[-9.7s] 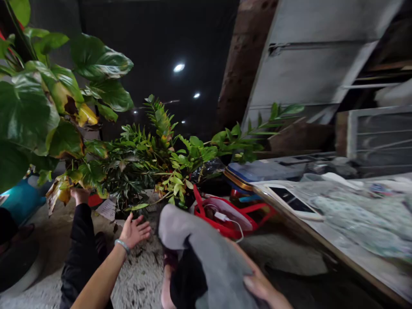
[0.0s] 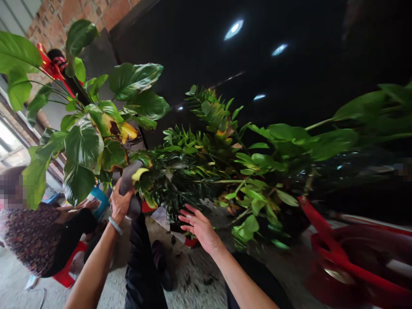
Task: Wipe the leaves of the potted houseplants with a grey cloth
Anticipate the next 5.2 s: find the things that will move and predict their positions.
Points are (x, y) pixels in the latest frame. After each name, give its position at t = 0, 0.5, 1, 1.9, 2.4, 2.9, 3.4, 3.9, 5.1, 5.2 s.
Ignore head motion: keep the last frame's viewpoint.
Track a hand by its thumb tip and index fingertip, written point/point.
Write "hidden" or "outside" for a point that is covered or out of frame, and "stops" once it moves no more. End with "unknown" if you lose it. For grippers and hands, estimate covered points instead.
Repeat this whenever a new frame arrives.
grey and yellow cloth: (131, 186) (133, 192) (133, 195) (150, 193) (162, 192) (175, 182) (188, 172) (173, 167) (166, 223) (164, 214)
left hand: (134, 190)/(127, 180) (135, 197)/(129, 186) (135, 199)/(129, 188) unknown
right hand: (187, 215)/(185, 206) (201, 209)/(196, 200) (199, 208)/(195, 201) (206, 211)/(199, 205) (211, 210)/(204, 207) (217, 209)/(209, 210) (221, 208)/(210, 208) (222, 207)/(206, 207) (223, 208)/(209, 207) (225, 208)/(211, 207)

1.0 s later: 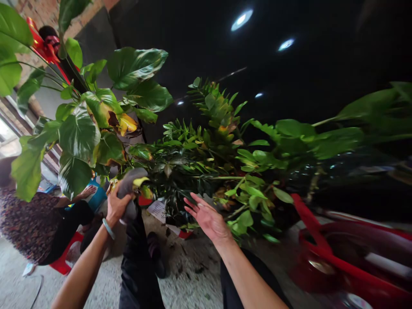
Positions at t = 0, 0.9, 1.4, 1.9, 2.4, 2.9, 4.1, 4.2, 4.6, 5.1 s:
grey and yellow cloth: (131, 189) (149, 187) (161, 186) (174, 176) (188, 166) (173, 161) (164, 217) (162, 208) (162, 211) (155, 198)
right hand: (197, 203)/(193, 196) (204, 206)/(197, 200) (209, 205)/(202, 202) (215, 204)/(206, 205) (219, 203)/(208, 203) (220, 203)/(204, 202) (221, 203)/(207, 202) (223, 203)/(210, 202) (210, 205)/(207, 204) (201, 213)/(205, 208)

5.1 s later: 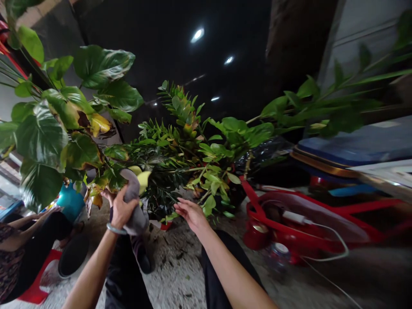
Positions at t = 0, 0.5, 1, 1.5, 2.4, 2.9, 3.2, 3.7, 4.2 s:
grey and yellow cloth: (134, 197) (162, 179) (156, 172) (148, 161) (170, 221) (262, 273) (314, 225) (308, 202) (315, 201)
left hand: (141, 206)/(137, 192) (162, 186)/(161, 171) (156, 179)/(154, 164) (148, 172)/(143, 156) (165, 239)/(161, 210) (171, 247)/(176, 230) (184, 207)/(191, 201) (189, 203)/(197, 195) (196, 205)/(201, 189)
right hand: (176, 204)/(178, 199) (177, 205)/(180, 200) (176, 205)/(179, 201) (176, 205)/(178, 200) (164, 242)/(169, 216) (259, 267)/(265, 249) (343, 206)/(327, 201) (326, 188)/(309, 191) (343, 193)/(330, 192)

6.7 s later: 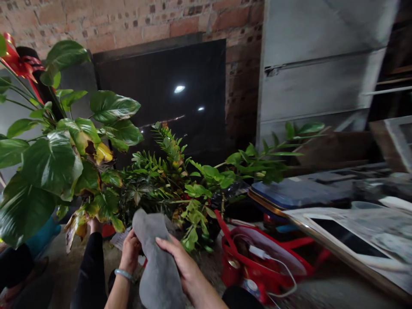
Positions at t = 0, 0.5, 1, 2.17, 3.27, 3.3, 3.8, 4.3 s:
grey and yellow cloth: (158, 257) (143, 251) (143, 257) (119, 250) (137, 229) (138, 221) (143, 220) (140, 213)
right hand: (155, 234)/(152, 227) (143, 226)/(143, 230) (138, 239)/(141, 235) (115, 242)/(120, 231) (133, 232)/(140, 220) (135, 228)/(142, 218) (139, 228)/(143, 211) (138, 223)/(141, 211)

